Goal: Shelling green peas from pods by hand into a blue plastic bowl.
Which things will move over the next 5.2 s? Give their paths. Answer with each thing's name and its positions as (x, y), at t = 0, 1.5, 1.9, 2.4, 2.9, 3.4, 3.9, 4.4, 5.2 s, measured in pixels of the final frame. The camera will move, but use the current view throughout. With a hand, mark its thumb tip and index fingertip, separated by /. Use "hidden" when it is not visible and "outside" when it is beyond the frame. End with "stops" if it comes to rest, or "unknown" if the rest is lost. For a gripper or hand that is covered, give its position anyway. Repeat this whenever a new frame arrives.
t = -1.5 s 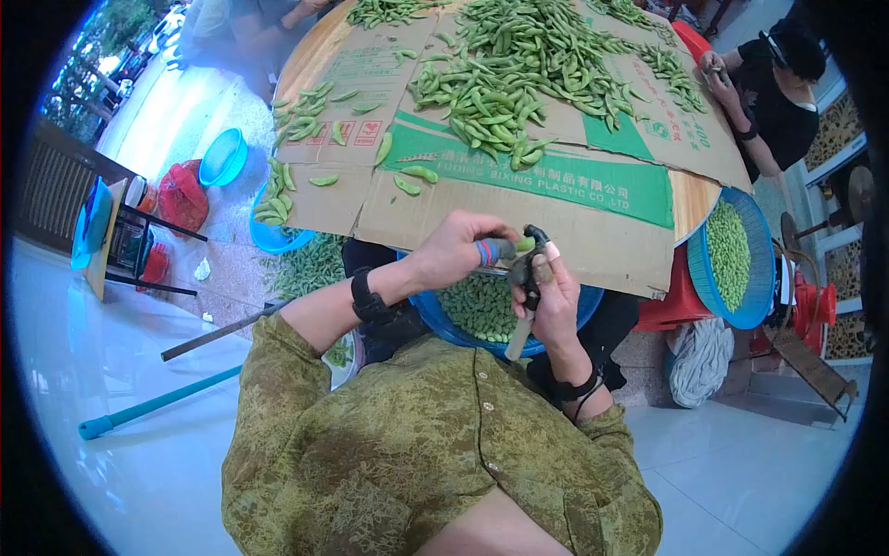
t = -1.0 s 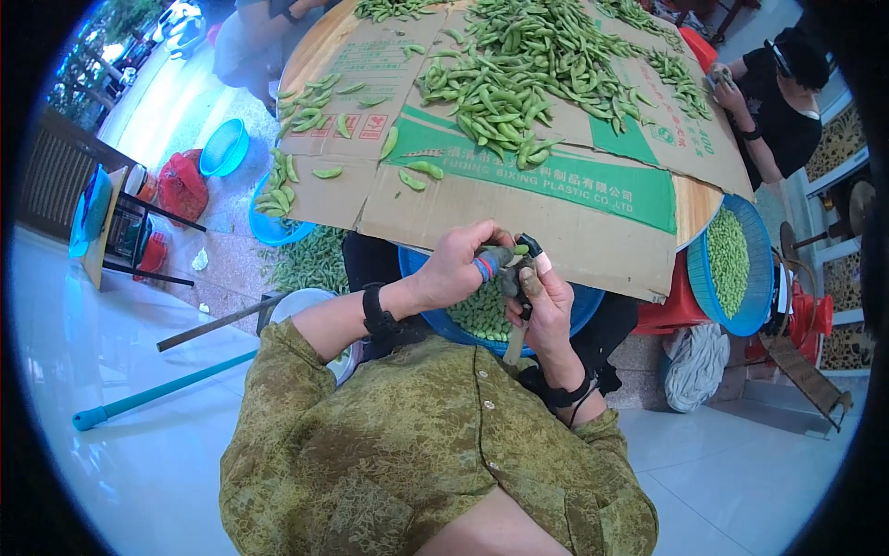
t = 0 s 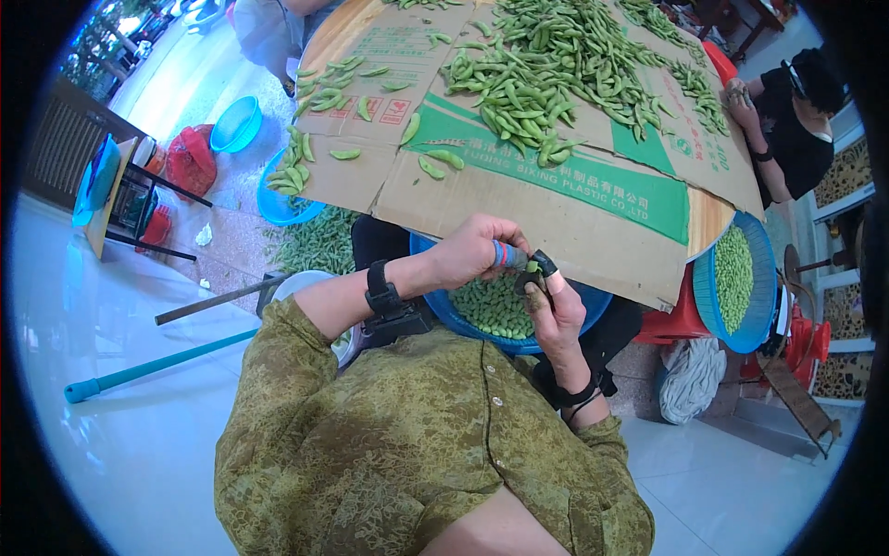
small knife with pale handle: hidden (534, 332) (528, 344) (524, 344) (529, 340) (535, 337) (514, 360) (538, 336) (530, 347)
green pea pod: (532, 265) (504, 237) (528, 257) (524, 257) (522, 282) (483, 188) (417, 164) stops
green pea pod: hidden hidden hidden hidden hidden hidden hidden (556, 231) (535, 250)
left hand: (522, 262)/(527, 260) (513, 249)/(517, 243) (510, 269)/(520, 262) (507, 269)/(511, 262) (510, 264)/(512, 274) (464, 193)/(468, 182) (551, 160)/(556, 152) (536, 237)/(544, 229) (515, 259)/(523, 249)
right hand: (529, 287)/(535, 258) (540, 277)/(531, 272) (538, 277)/(522, 257) (526, 278)/(518, 255) (525, 291)/(523, 264) (549, 272)/(536, 269) (542, 274)/(521, 286) (578, 253)/(549, 243) (560, 261)/(533, 247)

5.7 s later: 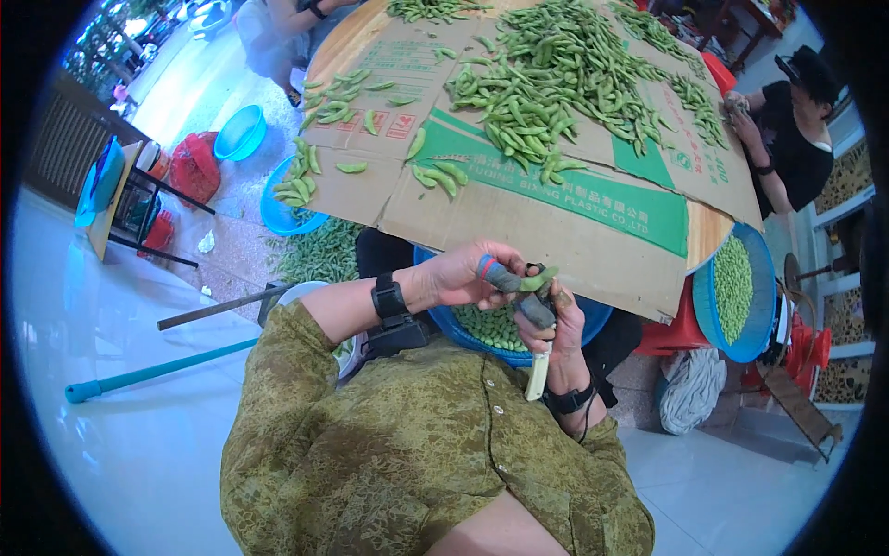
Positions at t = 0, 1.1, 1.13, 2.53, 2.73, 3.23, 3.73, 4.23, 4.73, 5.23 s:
small knife with pale handle: (539, 368) (534, 356) (533, 353) (552, 350) (548, 354) (538, 360) (552, 354) (540, 359) (539, 366) (524, 368)
green pea pod: (538, 279) (552, 257) (554, 256) (537, 297) (538, 302) (533, 307) (529, 311) (482, 228) hidden hidden
left hand: (514, 276)/(521, 277) (531, 257)/(534, 252) (529, 259)/(532, 254) (518, 303)/(521, 292) (526, 315)/(528, 295) (507, 320)/(536, 309) (487, 320)/(510, 304) (471, 244)/(478, 227) (402, 162)/(412, 148) (542, 172)/(558, 169)
right hand: (564, 284)/(529, 271) (563, 266)/(546, 268) (560, 269)/(547, 267) (543, 300)/(547, 291) (539, 304)/(541, 297) (540, 302)/(540, 293) (546, 301)/(548, 292) (532, 303)/(531, 295) (545, 304)/(531, 302) (534, 302)/(512, 304)

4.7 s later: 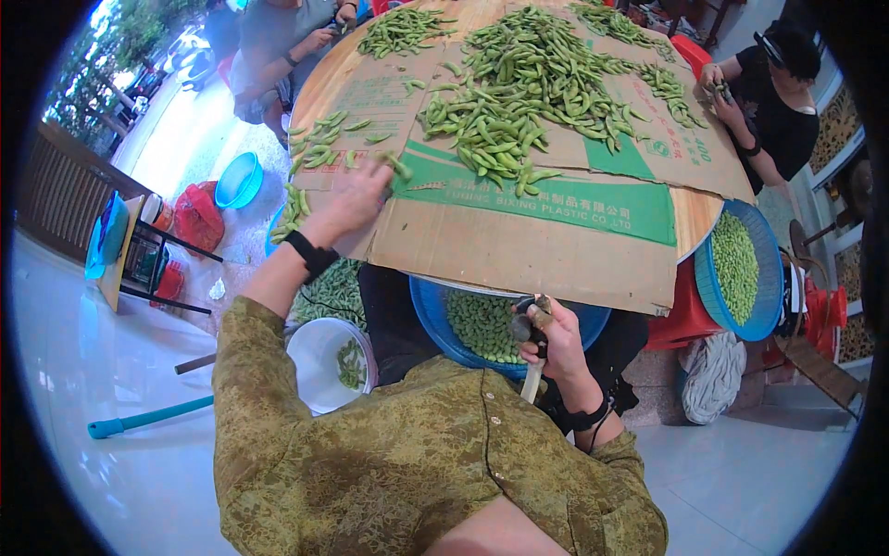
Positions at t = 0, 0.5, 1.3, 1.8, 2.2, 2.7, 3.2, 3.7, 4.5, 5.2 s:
small knife with pale handle: (533, 374) (521, 378) (524, 368) (527, 368) (530, 375) (528, 368) hidden hidden (539, 352) (530, 358)
green pea pod: hidden hidden (528, 273) (523, 275) (518, 277) (523, 277) (514, 286) (487, 301) (360, 234) (360, 234)
left hand: (382, 196)/(391, 182) (515, 186)/(530, 180) (513, 282)/(520, 277) (510, 282)/(515, 281) (506, 290)/(514, 270) (504, 278)/(511, 287) (502, 300)/(511, 291) (466, 307)/(475, 295) (514, 199)/(510, 187) (512, 277)/(520, 267)
right hand: (531, 313)/(518, 313) (521, 312)/(501, 317) (541, 293)/(526, 266) (539, 290)/(522, 272) (540, 289)/(520, 271) (535, 291)/(520, 276) (523, 296)/(537, 275) (522, 309)/(528, 288) (558, 279)/(543, 265) (542, 285)/(528, 264)

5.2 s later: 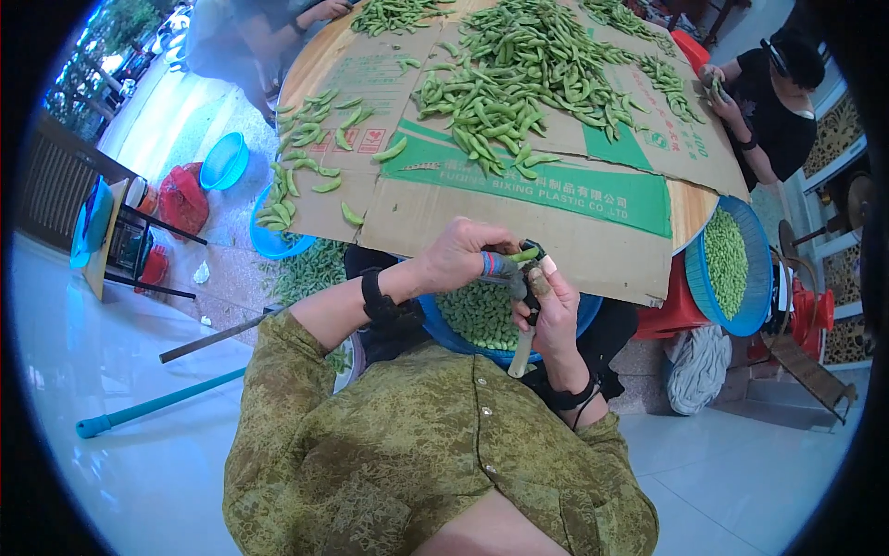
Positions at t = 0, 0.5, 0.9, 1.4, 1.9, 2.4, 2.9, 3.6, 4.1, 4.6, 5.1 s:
small knife with pale handle: (524, 346) (525, 360) (524, 364) hidden hidden hidden hidden hidden (529, 338) (517, 342) (523, 344)
green pea pod: (524, 254) (520, 260) (521, 255) (520, 264) (512, 281) (514, 271) (501, 281) (367, 163) stops
green pea pod: hidden hidden hidden hidden hidden hidden hidden hidden (480, 170) (518, 254) (516, 265)
left hand: (507, 262)/(515, 253) (507, 270)/(512, 255) (508, 269)/(515, 254) (501, 277)/(512, 263) (494, 291)/(502, 282) (502, 279)/(509, 279) (481, 285)/(486, 275) (486, 155)/(484, 147) (470, 184)/(474, 172) (504, 262)/(509, 255) (503, 266)/(505, 262)
right hand: (538, 272)/(523, 249) (541, 270)/(521, 252) (541, 272)/(522, 254) (525, 273)/(538, 257) (527, 279)/(538, 267) (513, 290)/(531, 270) (510, 293)/(524, 283) (526, 284)/(525, 269) (537, 272)/(526, 251) (528, 271)/(517, 243) (526, 282)/(515, 251)

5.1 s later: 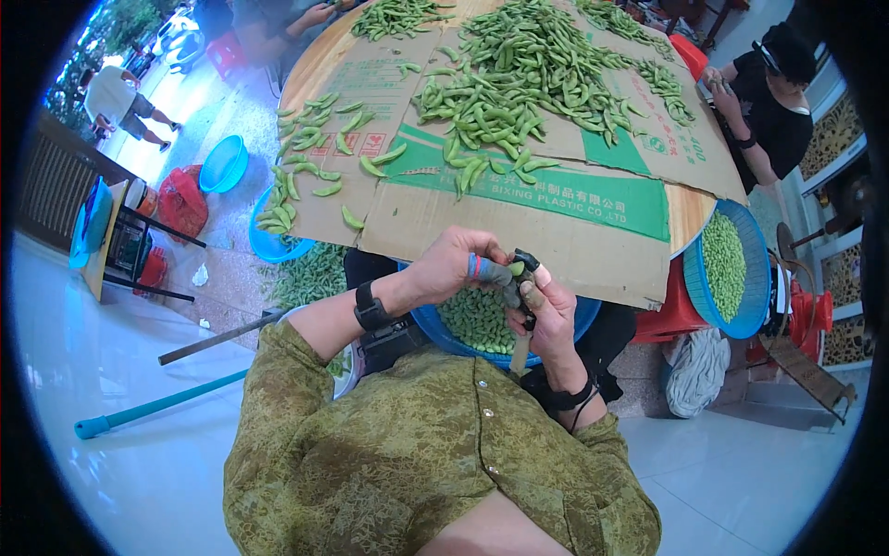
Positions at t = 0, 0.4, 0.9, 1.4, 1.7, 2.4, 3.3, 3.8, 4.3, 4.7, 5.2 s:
small knife with pale handle: (522, 346) (530, 340) (538, 334) (528, 332) (524, 334) (518, 344) (517, 360) (502, 349) hidden hidden hidden
green pea pod: (515, 268) (518, 275) (447, 221) (382, 173) stops
green pea pod: hidden hidden hidden hidden (526, 244) (520, 259) (505, 256) (517, 248) (512, 260) (512, 279) (460, 249)
left hand: (502, 269)/(505, 265) (507, 270)/(511, 272) (437, 178)/(431, 174) (478, 178)/(484, 166) (503, 247)/(514, 245) (503, 255)/(514, 257) (504, 270)/(512, 256) (506, 242)/(515, 249) (504, 272)/(512, 265) (510, 281)/(510, 263) (511, 292)/(517, 273)
right hand: (526, 285)/(515, 255) (513, 294)/(520, 263) (532, 278)/(528, 263) (541, 262)/(528, 242) (541, 260)/(525, 238) (536, 274)/(520, 251) (530, 266)/(509, 249) (529, 264)/(513, 252) (525, 270)/(537, 253) (528, 285)/(535, 267) (530, 288)/(536, 271)

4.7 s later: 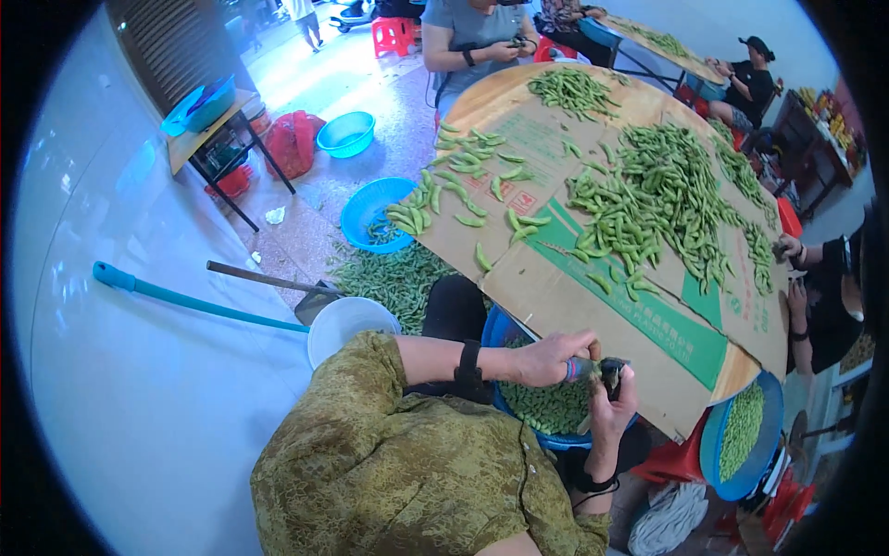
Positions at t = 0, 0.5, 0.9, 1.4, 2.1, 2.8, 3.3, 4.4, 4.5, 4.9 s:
green pea pod: (594, 370) (567, 328) (546, 298) (517, 258) stops
green pea pod: (600, 282) (600, 282) (600, 282) (612, 296) (610, 358) (603, 361) (611, 354) (589, 362) (588, 365) (587, 373)
left hand: (588, 371)/(593, 356) (583, 380)/(594, 366) (527, 259)/(534, 252) (596, 294)/(607, 288) (595, 353)/(597, 351) (592, 360)/(597, 354) (592, 354)/(602, 349) (572, 368)/(580, 354) (575, 368)/(582, 355) (575, 381)/(583, 369)
right hand: (594, 380)/(606, 368) (593, 383)/(605, 371) (570, 387)/(581, 379) (615, 373)/(606, 353) (608, 376)/(607, 349) (605, 375)/(601, 353) (608, 372)/(601, 351) (581, 383)/(594, 376) (580, 380)/(594, 372) (572, 388)/(588, 379)

